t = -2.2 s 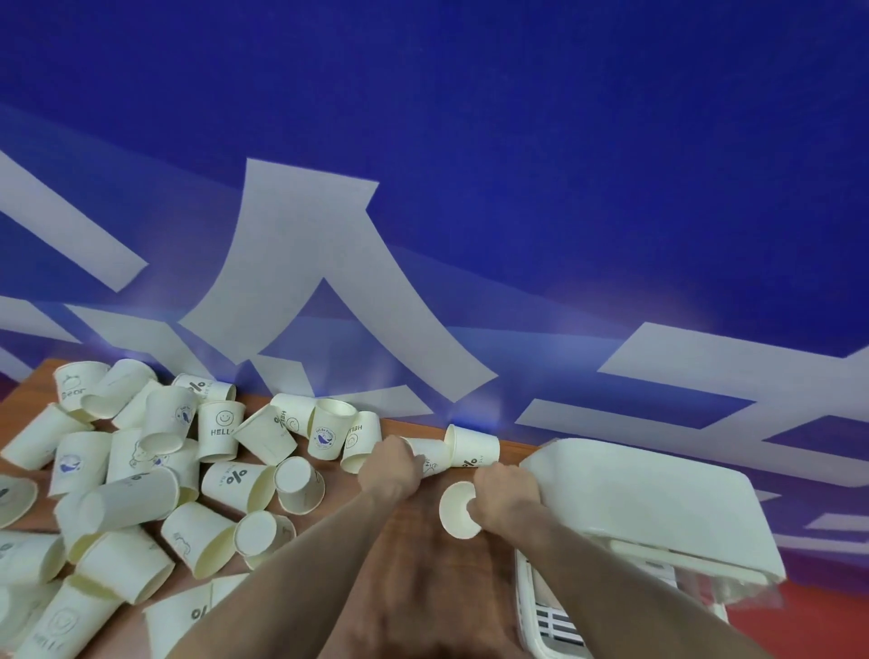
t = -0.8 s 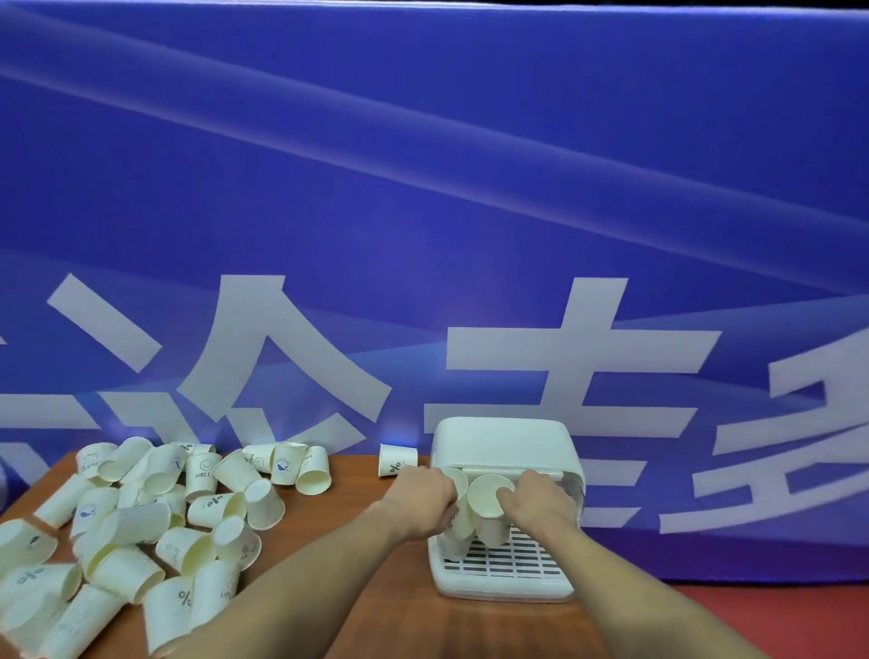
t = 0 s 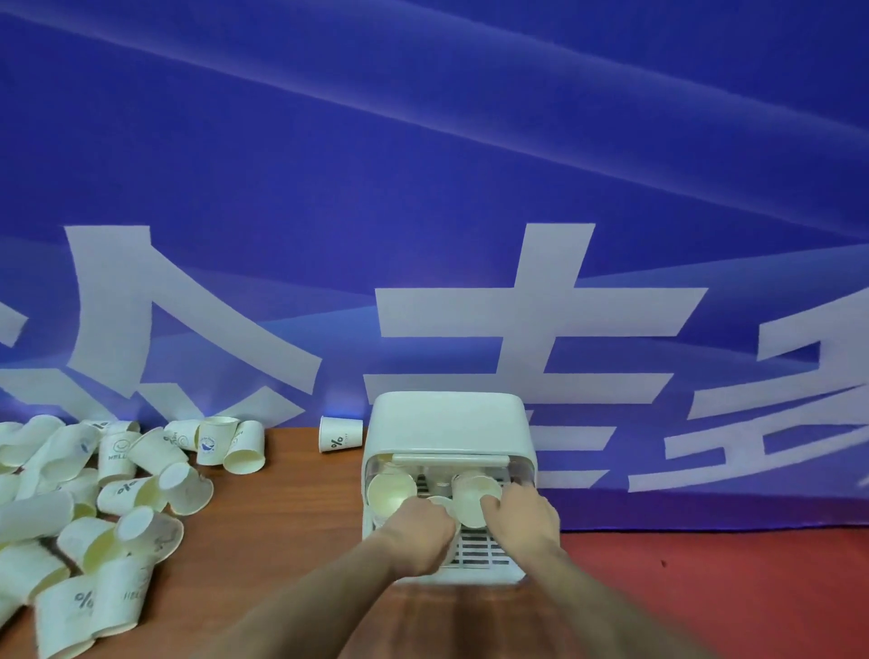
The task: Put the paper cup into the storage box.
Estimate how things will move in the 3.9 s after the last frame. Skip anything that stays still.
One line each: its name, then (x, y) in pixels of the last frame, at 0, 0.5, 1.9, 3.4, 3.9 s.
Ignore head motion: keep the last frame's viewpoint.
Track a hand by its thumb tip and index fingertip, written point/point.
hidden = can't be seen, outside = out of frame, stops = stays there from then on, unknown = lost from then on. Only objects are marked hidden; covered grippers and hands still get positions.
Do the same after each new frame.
white paper cup: (475, 500) (477, 500) (439, 530) hidden (274, 576)
left hand: (441, 537)/(429, 542) (445, 547)/(431, 542) (344, 509)/(328, 510) outside outside
right hand: (497, 497)/(505, 512) (497, 499)/(505, 518) (463, 522)/(471, 525) (68, 544)/(90, 552) (1, 551)/(52, 543)

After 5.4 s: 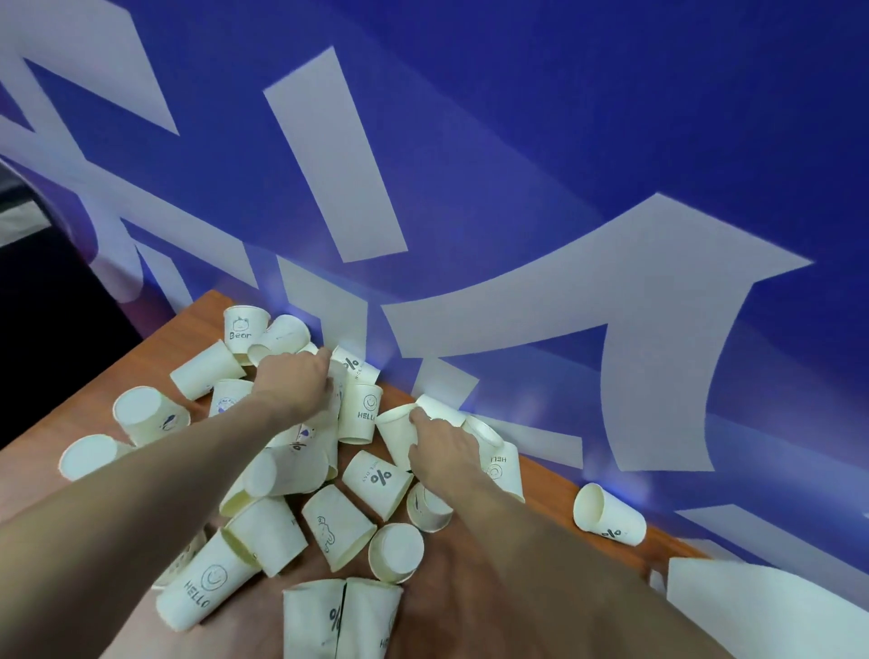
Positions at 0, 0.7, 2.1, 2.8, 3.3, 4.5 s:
white printed paper cup: (327, 387) (320, 408) outside outside outside hidden
white paper cup: (399, 432) (405, 434) outside outside outside outside
left hand: (330, 366)/(328, 346) (339, 382)/(322, 371) outside outside outside outside
right hand: (421, 442)/(414, 414) (408, 435)/(419, 427) outside outside outside outside

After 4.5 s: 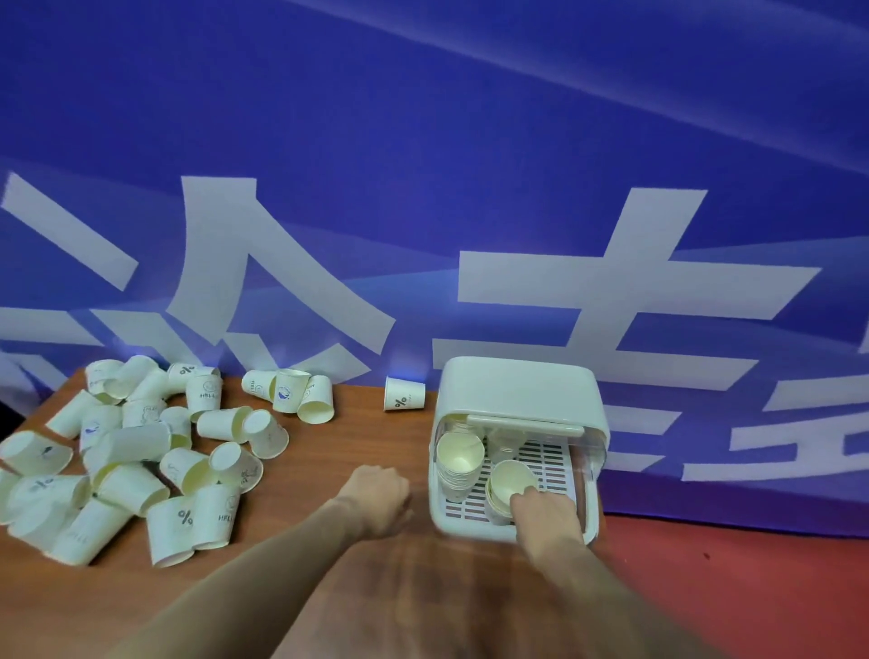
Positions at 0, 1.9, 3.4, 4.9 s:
white paper cup with smiley print: (316, 399) hidden (345, 417) (510, 473)
white paper cup with percent sign: (405, 394) hidden (386, 401) (573, 479)

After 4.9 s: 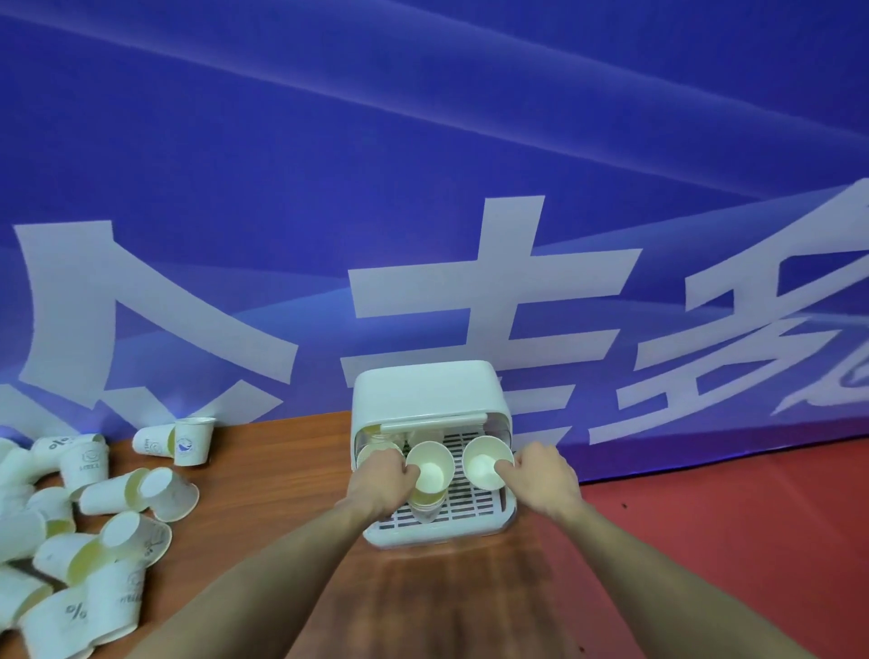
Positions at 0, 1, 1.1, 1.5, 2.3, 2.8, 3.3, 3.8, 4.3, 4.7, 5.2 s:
white paper cup with smiley print: (430, 470) (386, 469) (384, 468) (380, 466) stops
white paper cup with percent sign: (486, 462) (443, 461) (435, 465) (427, 473) (420, 483) stops
white paper cup: (19, 535) (19, 535) (19, 535) (19, 535) (19, 535) (19, 535) (19, 535) (19, 535) (23, 535) (58, 529) (78, 521)
left hand: (407, 470)/(397, 489) (385, 464)/(368, 489) (377, 468)/(359, 494) (354, 465)/(335, 492) (310, 436)/(295, 468) (175, 468)/(151, 502) outside outside outside outside/(4, 498) (21, 528)/(35, 496)
right hand: (506, 468)/(527, 479) (465, 464)/(483, 472) (458, 466)/(475, 475) (449, 468)/(463, 481) (401, 457)/(418, 462) (293, 471)/(314, 477) (128, 507)/(152, 511) (34, 528)/(47, 525) (20, 541)/(32, 537) (51, 546)/(65, 550) (83, 548)/(87, 552)

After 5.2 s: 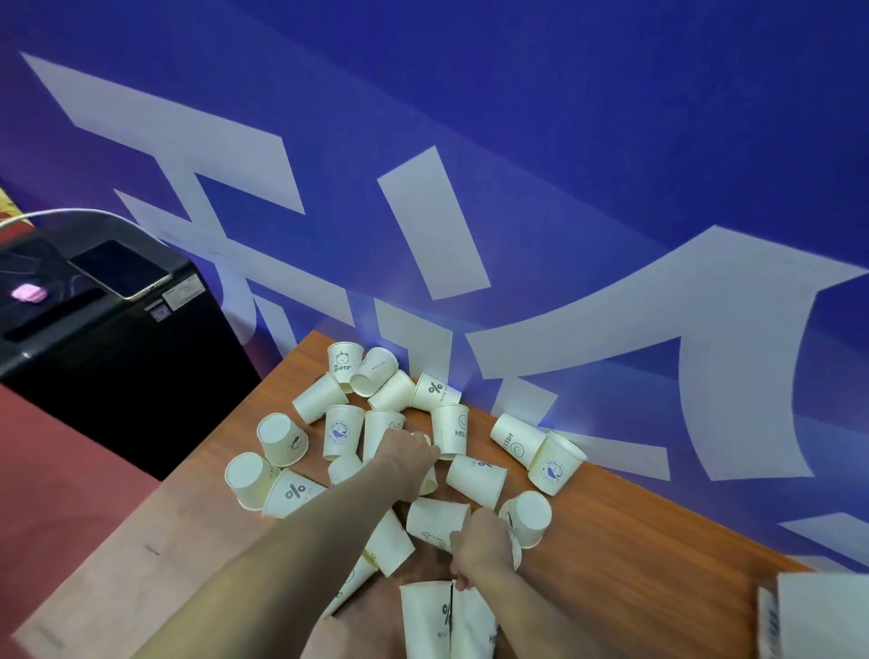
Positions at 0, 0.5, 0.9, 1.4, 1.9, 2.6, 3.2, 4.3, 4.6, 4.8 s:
white paper cup: (424, 472) (440, 464) (436, 477) (506, 501) (720, 634) outside outside outside outside outside
white paper cup with line drawing: (437, 523) (443, 515) (483, 509) (565, 555) outside outside outside outside outside outside
left hand: (418, 483)/(427, 450) (432, 485)/(429, 456) (441, 488)/(428, 480) (516, 548)/(492, 528) outside outside outside outside outside outside
right hand: (463, 545)/(463, 550) (457, 529)/(463, 539) (503, 531)/(503, 538) (611, 589)/(608, 596) outside outside outside outside outside outside

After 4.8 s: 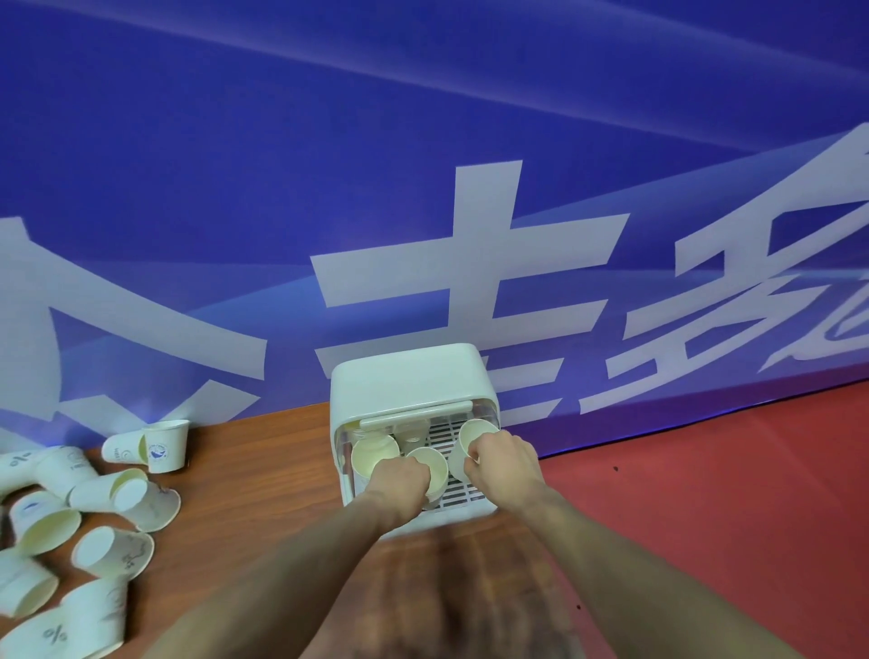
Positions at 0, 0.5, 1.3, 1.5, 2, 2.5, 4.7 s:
white paper cup with line drawing: (471, 447) (453, 446) (418, 470) (417, 467) (413, 483) hidden hidden
left hand: (417, 492)/(408, 486) (416, 492)/(405, 487) (386, 495)/(373, 477) (394, 490)/(378, 468) (376, 482)/(357, 462) (181, 511)/(164, 493) outside
right hand: (474, 454)/(481, 466) (452, 461)/(467, 469) (434, 484)/(440, 478) (418, 484)/(431, 475) (383, 472)/(398, 473) (231, 474)/(238, 449) outside

